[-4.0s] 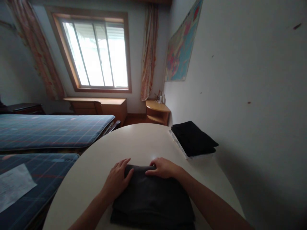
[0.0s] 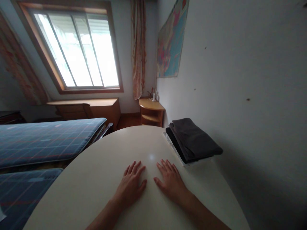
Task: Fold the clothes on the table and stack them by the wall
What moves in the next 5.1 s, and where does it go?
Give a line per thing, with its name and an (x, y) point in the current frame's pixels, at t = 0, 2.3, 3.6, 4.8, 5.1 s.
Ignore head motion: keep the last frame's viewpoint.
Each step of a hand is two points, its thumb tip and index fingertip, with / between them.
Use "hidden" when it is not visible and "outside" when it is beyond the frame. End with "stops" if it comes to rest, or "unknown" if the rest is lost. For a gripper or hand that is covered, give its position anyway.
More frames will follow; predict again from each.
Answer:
dark gray garment: (194, 138) (120, 179) (100, 192) (109, 224) (98, 219)
plain black garment: (176, 146) (176, 146) (156, 202) (144, 183) (136, 197)
black shirt with yellow and white print: hidden hidden (210, 172) (195, 124) (171, 148)
left hand: (143, 181)/(145, 167) (91, 117)/(96, 128) (93, 135)/(103, 130) (113, 154)/(117, 151) unknown
right hand: (155, 178)/(157, 164) (153, 128)/(146, 120) (150, 111)/(149, 112) (263, 76)/(244, 80) (207, 64)/(194, 77)

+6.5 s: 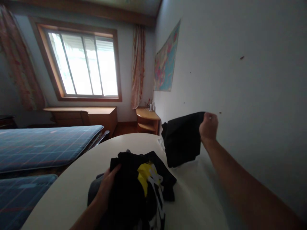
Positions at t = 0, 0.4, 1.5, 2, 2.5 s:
dark gray garment: (95, 190) (102, 203) (100, 187) hidden hidden
plain black garment: (161, 172) (117, 160) hidden hidden hidden
black shirt with yellow and white print: (141, 188) (135, 188) hidden hidden hidden
plain black garment: (182, 137) (170, 173) (150, 187) hidden hidden
white garment: hidden (199, 163) (171, 150) (191, 133) (149, 202)
left hand: (120, 162)/(122, 163) (107, 135)/(108, 133) (130, 171)/(129, 167) unknown
right hand: (209, 114)/(204, 113) (161, 109)/(159, 112) (174, 144)/(174, 146) (252, 92)/(237, 92) (133, 164)/(129, 165)

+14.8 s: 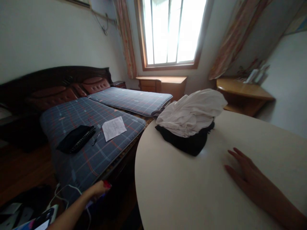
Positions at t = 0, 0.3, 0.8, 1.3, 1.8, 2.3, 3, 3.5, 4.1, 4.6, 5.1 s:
white garment: (192, 113) (192, 113) (192, 113) (192, 113) (192, 113) (192, 113) (192, 113) (193, 113) (214, 123) (214, 133) (236, 141)
left hand: (111, 183)/(107, 185) (136, 130)/(137, 133) (239, 162)/(240, 151) (239, 165)/(240, 154) (238, 165)/(238, 154) (238, 165)/(238, 154) (225, 135)/(228, 126) (193, 116)/(194, 113) (254, 138)/(264, 139) (254, 152)/(259, 146) (219, 131)/(222, 131)
right hand: (228, 167)/(227, 153) (227, 166)/(227, 156) (249, 163)/(252, 154) (245, 164)/(252, 153) stops

